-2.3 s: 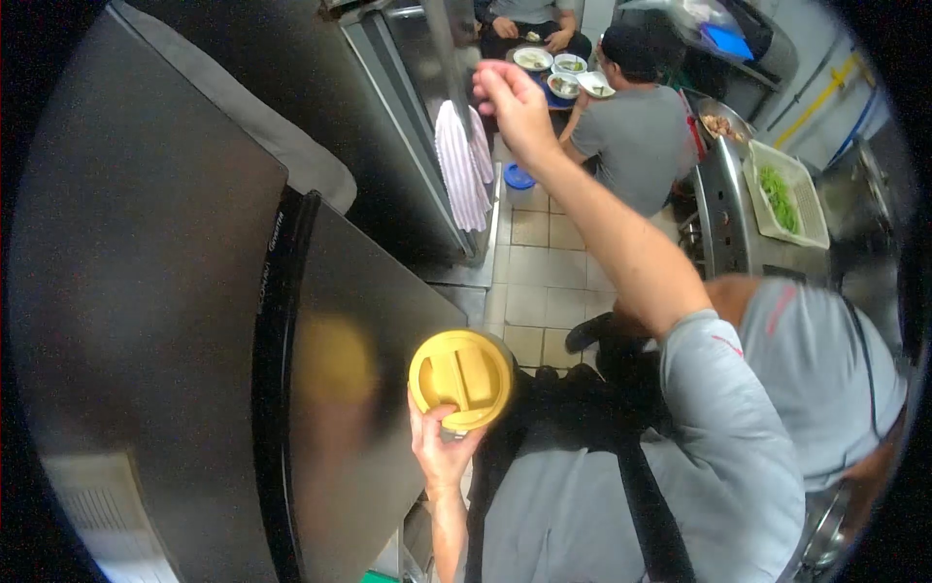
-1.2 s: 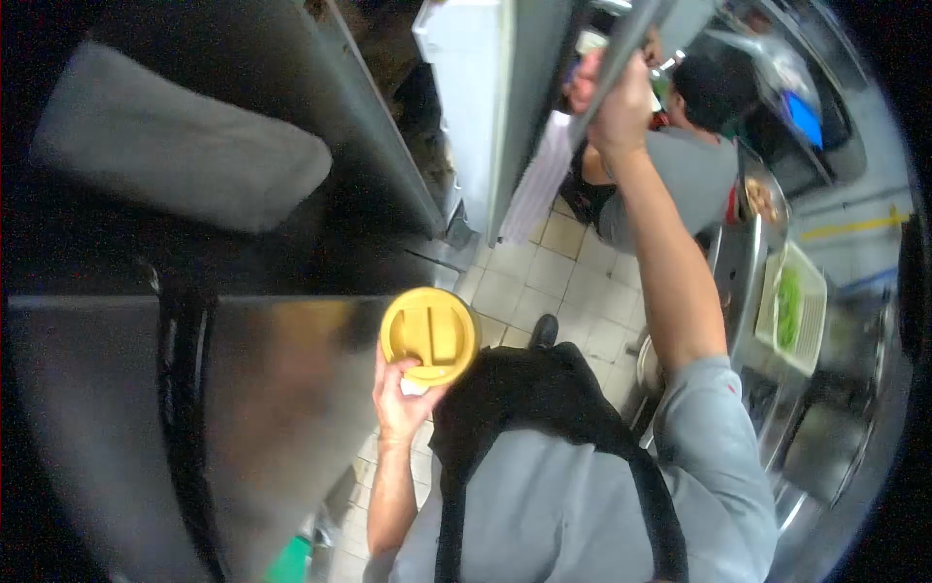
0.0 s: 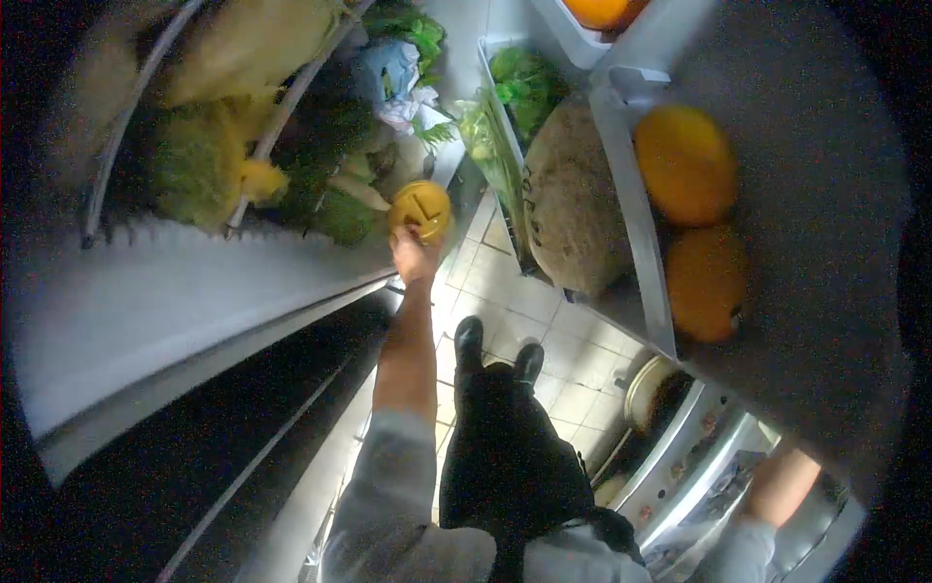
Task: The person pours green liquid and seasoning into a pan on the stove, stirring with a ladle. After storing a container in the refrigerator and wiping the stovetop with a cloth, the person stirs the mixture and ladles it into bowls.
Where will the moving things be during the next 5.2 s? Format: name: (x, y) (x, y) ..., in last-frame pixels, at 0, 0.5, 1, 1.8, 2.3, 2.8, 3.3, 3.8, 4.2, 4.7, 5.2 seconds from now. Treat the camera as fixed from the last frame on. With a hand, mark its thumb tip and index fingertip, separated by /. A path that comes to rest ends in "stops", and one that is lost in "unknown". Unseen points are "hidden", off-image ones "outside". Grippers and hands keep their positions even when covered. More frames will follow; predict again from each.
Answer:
container with yellow lid: (421, 211) (404, 173) (400, 179) hidden hidden hidden hidden hidden hidden hidden hidden
steel refrigerator door: (677, 204) (687, 222) (697, 153) (465, 22) hidden hidden hidden hidden hidden hidden hidden
left hand: (440, 235)/(411, 226) (424, 223)/(398, 194) (535, 400)/(533, 382) (544, 329)/(556, 293) (562, 406)/(585, 389) (561, 491)/(575, 484) (532, 542)/(537, 533) outside outside/(491, 580) outside outside
right hand: (871, 387)/(872, 372) (841, 460)/(843, 450) (832, 296)/(829, 282) (668, 498)/(666, 487) (554, 538)/(556, 530) (433, 555)/(431, 549) (418, 581)/(417, 575) (374, 567)/(375, 560) (348, 578)/(348, 572) outside outside

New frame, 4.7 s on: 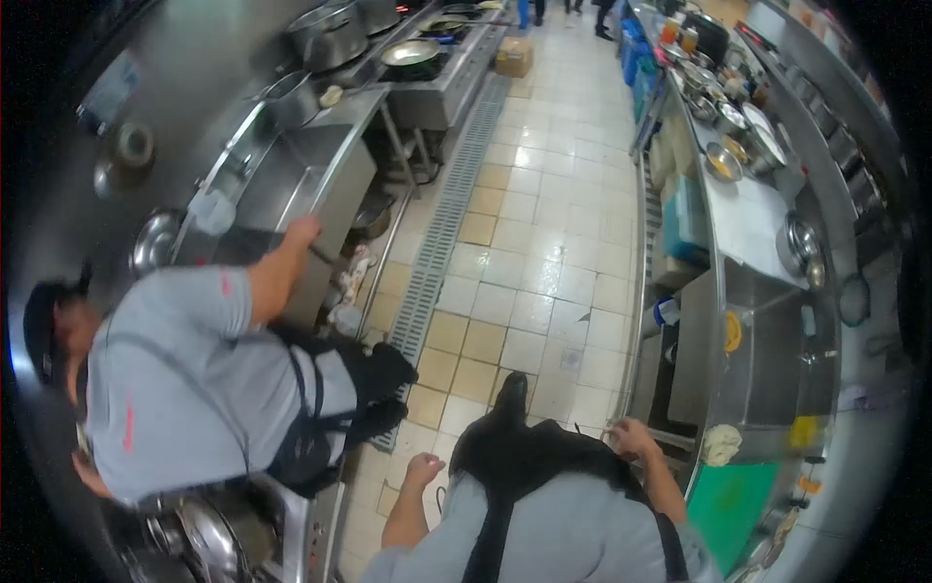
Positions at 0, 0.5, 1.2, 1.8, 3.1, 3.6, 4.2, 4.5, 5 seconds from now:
pale yellow cloth: (332, 96) (332, 96) (332, 96) (332, 96) (332, 96) (332, 96) (332, 91) (339, 100) (391, 24)
left hand: (441, 463)/(436, 462) (492, 284)/(486, 286) (519, 309)/(515, 317) (481, 157)/(474, 159) (445, 61)/(431, 69) (419, 68)/(408, 65) (341, 86)/(326, 89) (346, 98)/(336, 98) (394, 25)/(388, 26)
right hand: (616, 429)/(616, 428) (637, 377)/(635, 384) (655, 179)/(653, 184) (632, 160)/(633, 165) (546, 67)/(546, 70) (520, 61)/(523, 65) (497, 60)/(500, 64) stops

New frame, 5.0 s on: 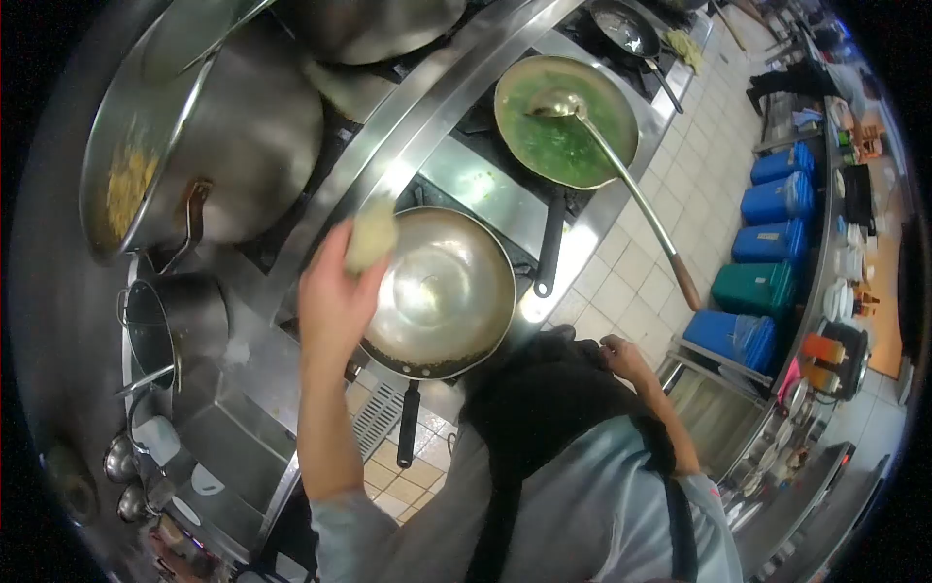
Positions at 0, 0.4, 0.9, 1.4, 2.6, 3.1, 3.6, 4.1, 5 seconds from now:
pale yellow cloth: (371, 233) (456, 129) (518, 196) (518, 196) (568, 206) (536, 320) (510, 363) (295, 423) (226, 396)
left hand: (379, 253)/(359, 218) (446, 148)/(443, 130) (474, 167)/(484, 153) (568, 365)/(576, 335) (567, 227)/(553, 208) (527, 339)/(517, 326) (495, 391)/(487, 378) (294, 443)/(276, 436) (242, 401)/(230, 393)
right hand: (604, 349)/(604, 343) (611, 376)/(610, 372) (615, 370)/(615, 363) (635, 361)/(634, 355) (695, 326)/(691, 320) (682, 308)/(680, 303) (665, 321)/(662, 314) (604, 356)/(601, 348) (598, 356)/(600, 345)

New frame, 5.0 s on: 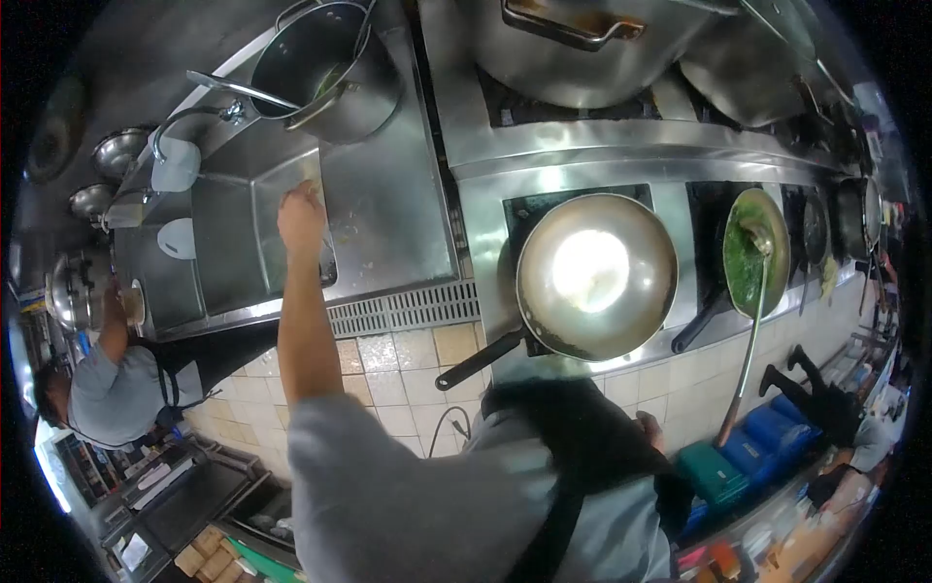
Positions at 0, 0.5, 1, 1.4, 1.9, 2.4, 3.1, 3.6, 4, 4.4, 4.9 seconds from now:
pale yellow cloth: (310, 181) (350, 206) (386, 211) (390, 224) stops
long ladle with wooden handle: (754, 328) (754, 328) (754, 328) (753, 325) (726, 294) (736, 337) (756, 354) (756, 345) (757, 316) (734, 313) (758, 338)
left hand: (321, 200)/(315, 182) (345, 233)/(341, 213) (390, 212)/(361, 178) (550, 295)/(552, 256) (727, 373)/(729, 335) (729, 372)/(732, 336) (700, 348)/(688, 328) (691, 337)/(684, 315) stops
right hand: (634, 424)/(638, 416) (625, 437)/(627, 431) (642, 447)/(642, 439) (728, 423)/(745, 410) (736, 381)/(744, 357) (750, 423)/(757, 412) (757, 426)/(753, 413) (752, 409)/(753, 400) (760, 376)/(765, 364) (752, 382)/(762, 362) (759, 407)/(765, 393)

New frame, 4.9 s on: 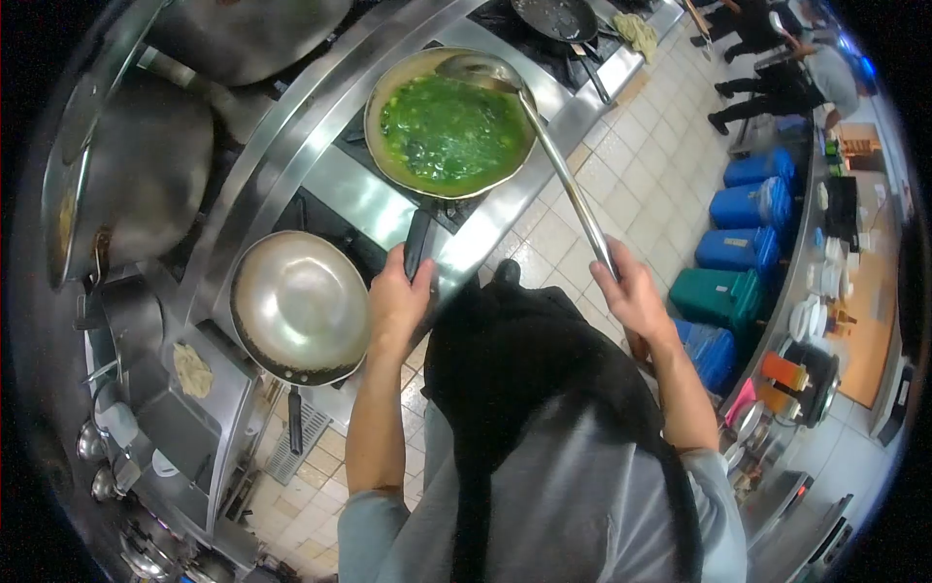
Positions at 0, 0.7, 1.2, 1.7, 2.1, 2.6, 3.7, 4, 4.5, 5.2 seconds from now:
long ladle with wooden handle: (565, 178) (562, 157) (560, 155) (546, 166) (537, 185) (529, 214) (557, 208) (569, 190) (567, 212) (535, 239)
left hand: (429, 264)/(403, 246) (415, 276)/(390, 257) (411, 278)/(394, 264) stops
right hand: (596, 268)/(601, 240) (584, 236)/(592, 210) (582, 231)/(590, 204) (565, 230)/(576, 224) (553, 248)/(562, 261) (548, 268)/(546, 280) (566, 278)/(563, 271) (587, 292)/(589, 277) (591, 320)/(586, 302) (573, 332)/(565, 324)

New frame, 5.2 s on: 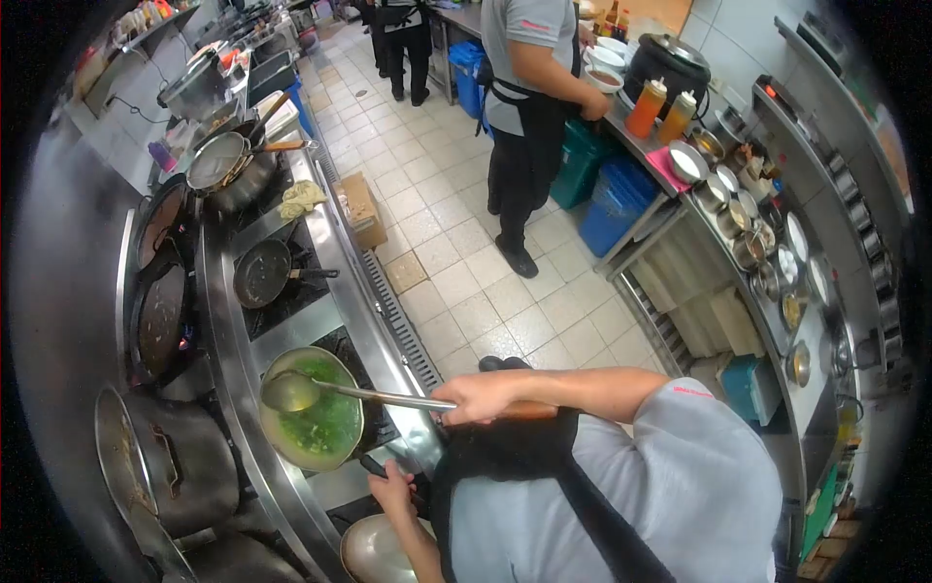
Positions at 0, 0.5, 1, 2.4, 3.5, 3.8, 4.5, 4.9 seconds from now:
frying pan of green soup: (312, 410) (311, 409) (310, 411) (308, 411) (436, 166) (454, 126) (483, 49) (508, 43)
long ladle with wooden handle: (400, 399) (402, 408) (399, 405) (384, 371) (525, 157) (525, 116) (525, 52) (546, 44)
left hand: (390, 459)/(385, 469) (401, 462)/(389, 467) (403, 464)/(390, 466) (385, 484)/(385, 493) (453, 261)/(446, 266) (458, 195)/(449, 203) (446, 78)/(435, 81) (474, 63)/(464, 65)
right hand: (446, 423)/(446, 420) (451, 430)/(449, 424) (454, 430)/(453, 423) (458, 404)/(446, 398) (573, 195)/(562, 197) (563, 149)/(556, 150) (527, 66)/(528, 71) (548, 55)/(549, 59)

